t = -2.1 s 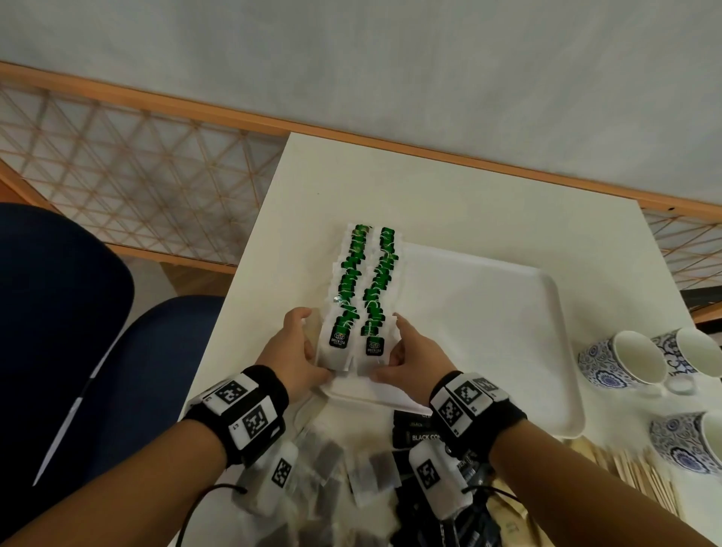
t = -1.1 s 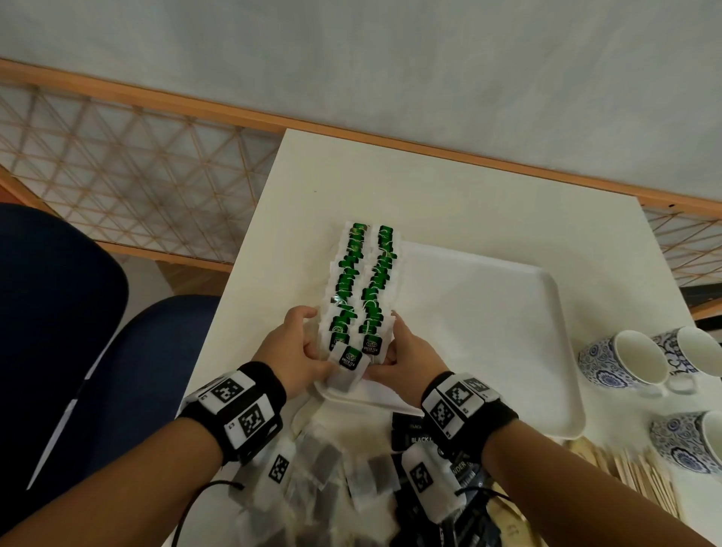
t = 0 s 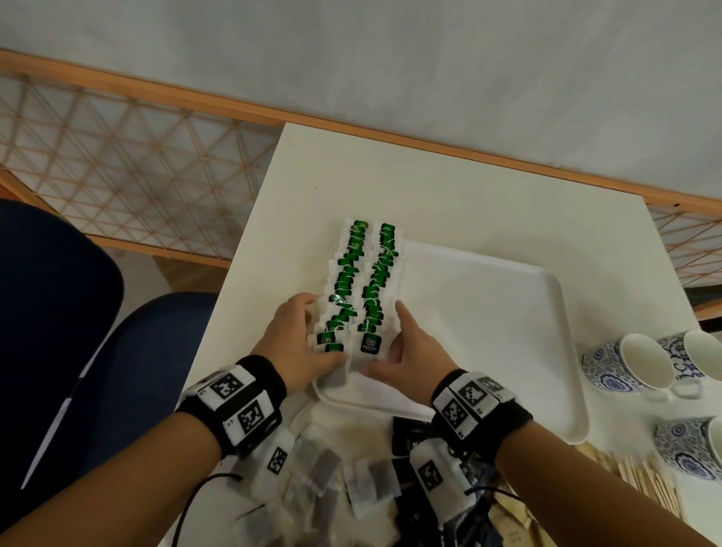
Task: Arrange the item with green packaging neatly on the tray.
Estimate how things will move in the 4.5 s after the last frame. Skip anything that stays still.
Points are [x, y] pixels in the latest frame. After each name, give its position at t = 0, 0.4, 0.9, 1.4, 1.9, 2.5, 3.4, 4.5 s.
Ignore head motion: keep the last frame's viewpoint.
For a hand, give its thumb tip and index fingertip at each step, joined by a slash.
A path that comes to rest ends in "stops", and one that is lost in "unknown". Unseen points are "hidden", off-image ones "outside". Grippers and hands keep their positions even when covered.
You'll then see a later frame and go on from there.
bunch of green-tagged tea bags: [322, 487] [322, 487] [322, 487] outside outside [323, 509] [359, 493] [341, 445]
left hand: [347, 353]/[316, 296] [332, 287]/[324, 248] [315, 285]/[310, 254] outside outside outside/[302, 503] [352, 500]/[357, 448] [378, 418]/[379, 413]
right hand: [363, 362]/[385, 301] [402, 310]/[388, 304] [419, 302]/[415, 266] outside/[357, 539] [354, 534]/[359, 518] [359, 493]/[347, 475] [395, 474]/[406, 484] [377, 397]/[368, 399]

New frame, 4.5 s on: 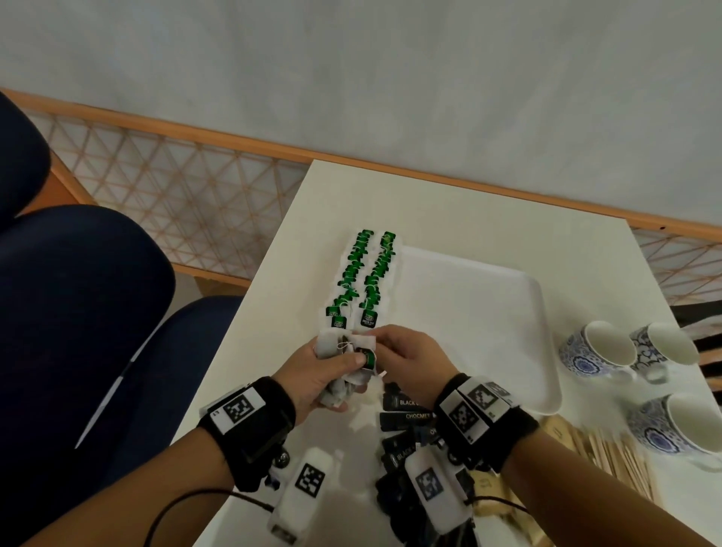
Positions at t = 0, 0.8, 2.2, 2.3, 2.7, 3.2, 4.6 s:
bunch of green-tagged tea bags: [336, 370] [323, 353] [325, 346] [328, 345] [327, 344] [285, 339] [304, 335]
green-tagged tea bag: [362, 354] [373, 341] [359, 332] [361, 333] [362, 323] [341, 340] [342, 337]
left hand: [366, 356]/[368, 356] [335, 344]/[334, 333] [348, 322]/[354, 315] [351, 319]/[356, 316] [340, 309]/[349, 313] [294, 328]/[304, 319] [300, 339]/[310, 310]
right hand: [367, 341]/[360, 344] [382, 330]/[367, 327] [365, 322]/[361, 317] [363, 322]/[355, 319] [368, 313]/[368, 323] [345, 333]/[337, 329] [380, 326]/[357, 315]

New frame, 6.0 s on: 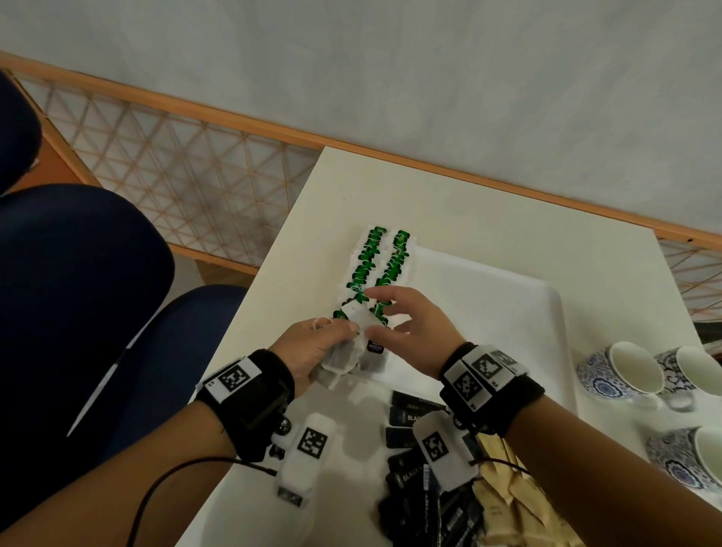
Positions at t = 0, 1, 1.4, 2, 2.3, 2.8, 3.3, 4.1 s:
bunch of green-tagged tea bags: [341, 355] [330, 345] [328, 347] [314, 368] [322, 366] hidden hidden [310, 395]
green-tagged tea bag: [360, 318] [370, 360] [360, 364] [345, 345] [350, 347] stops
green-tagged tea bag: hidden hidden hidden hidden hidden [333, 391] [333, 391] [356, 362]
left hand: [358, 325]/[358, 331] [360, 364]/[334, 336] [348, 348]/[335, 337] [356, 361]/[324, 342] [359, 362]/[324, 332] [349, 334]/[335, 321] [322, 370]/[321, 363] [342, 360]/[340, 376]
right hand: [368, 326]/[363, 295] [381, 353]/[370, 352] [372, 357]/[361, 358] [353, 334]/[345, 327] [375, 357]/[403, 351] [375, 344]/[396, 353] [346, 389]/[341, 380] [367, 356]/[358, 352]

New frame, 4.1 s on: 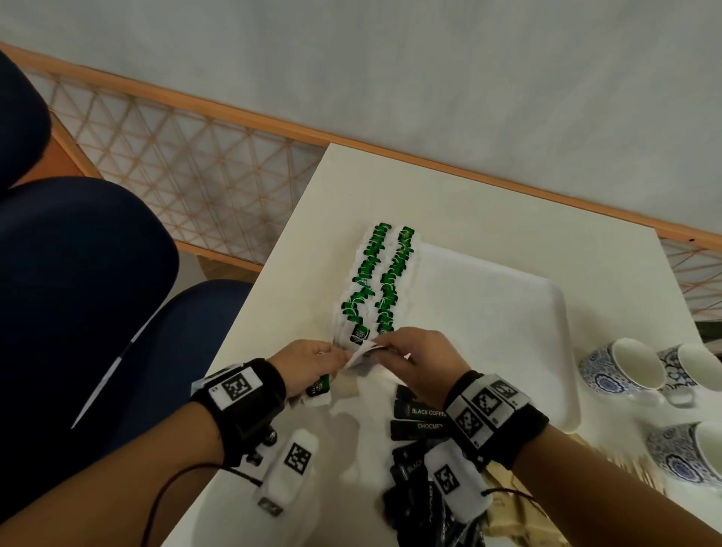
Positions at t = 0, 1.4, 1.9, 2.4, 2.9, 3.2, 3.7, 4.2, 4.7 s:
bunch of green-tagged tea bags: [317, 387] [338, 339] [345, 359] [332, 330] [328, 332] [325, 333] hidden hidden hidden
green-tagged tea bag: [363, 354] [384, 352] [384, 352] [384, 352] hidden hidden hidden hidden hidden
green-tagged tea bag: hidden hidden [371, 343] [386, 321] [375, 345] [359, 347] [353, 342] [358, 351] [356, 339]
green-tagged tea bag: hidden hidden hidden hidden hidden hidden [308, 305] [362, 316] [386, 351]
left hand: [349, 353]/[347, 368] [334, 288]/[356, 309] [374, 335]/[376, 334] [355, 336]/[353, 324] [365, 350]/[343, 329] [346, 337]/[341, 338] [312, 314]/[316, 295] [374, 329]/[378, 308] [363, 345]/[359, 328]
right hand: [374, 349]/[365, 344] [365, 358]/[366, 328] [385, 335]/[376, 330] [390, 319]/[383, 320] [383, 339]/[373, 339] [359, 345]/[357, 339] [348, 343]/[353, 327] [372, 323]/[367, 308] [396, 349]/[393, 348]

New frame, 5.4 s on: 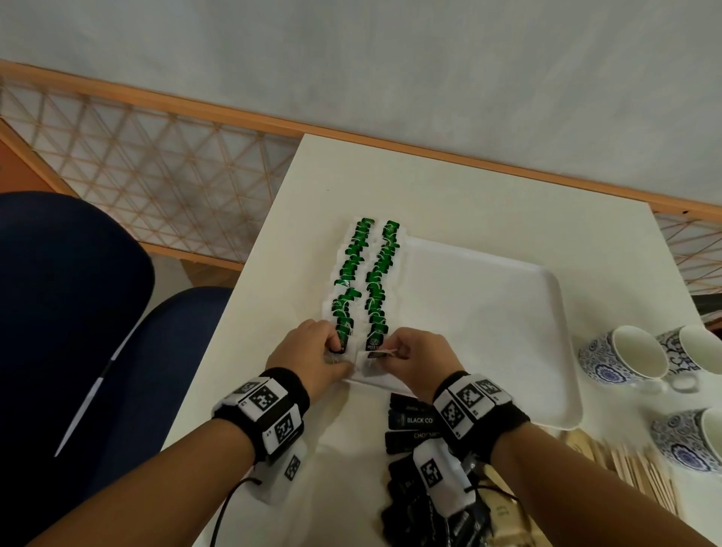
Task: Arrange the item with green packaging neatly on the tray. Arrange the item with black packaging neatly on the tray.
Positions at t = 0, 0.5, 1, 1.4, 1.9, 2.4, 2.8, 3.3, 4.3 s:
bunch of black coffee sachets: [419, 477] [419, 477] [419, 477] [419, 477] [419, 477] [419, 477] [419, 477] [419, 477] [434, 503]
left hand: [354, 363]/[338, 349] [342, 343]/[318, 312] [345, 342]/[322, 282] [341, 288]/[339, 287] [328, 284]/[325, 263] [333, 280]/[326, 252] [343, 265]/[348, 255] [350, 247]/[348, 223] [450, 508]/[472, 489]
right hand: [370, 360]/[379, 356] [374, 355]/[393, 341] [387, 363]/[392, 309] [404, 332]/[397, 296] [397, 323]/[390, 296] [406, 310]/[406, 276] [406, 278]/[413, 251] [396, 256]/[406, 231] [496, 504]/[492, 507]

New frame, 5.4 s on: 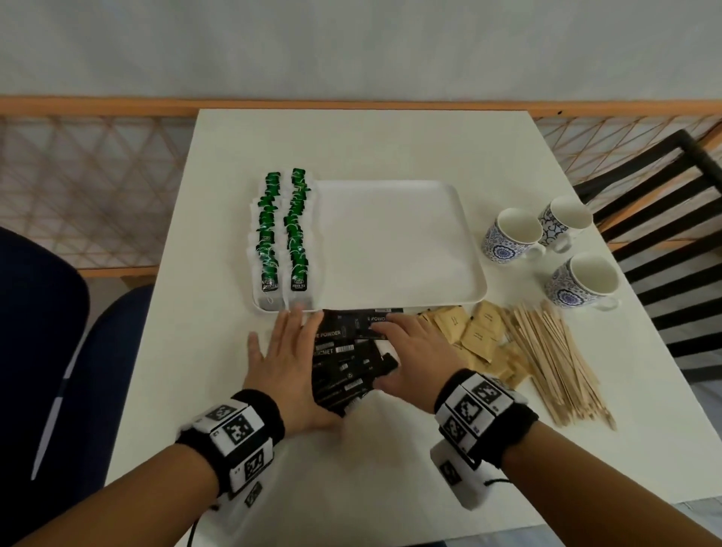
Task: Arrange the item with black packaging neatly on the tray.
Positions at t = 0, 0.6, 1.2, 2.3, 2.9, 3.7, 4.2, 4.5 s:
bunch of black coffee sachets: [347, 359] [328, 365] [326, 363] [328, 367] [339, 321] [295, 280] [297, 262] [300, 267]
single black coffee sachet: hidden hidden hidden hidden hidden [343, 267] [351, 254] [354, 253]
left hand: [350, 416]/[314, 308] [321, 425]/[285, 327] [325, 434]/[292, 322] [327, 371]/[319, 349] [315, 330]/[312, 321] [318, 268]/[324, 273] [323, 254]/[324, 258] [321, 259]/[322, 265]
right hand: [369, 377]/[370, 318] [340, 405]/[345, 312] [327, 412]/[327, 315] [330, 370]/[329, 349] [340, 331]/[333, 292] [354, 268]/[341, 259] [363, 259]/[352, 243] [366, 261]/[353, 238]

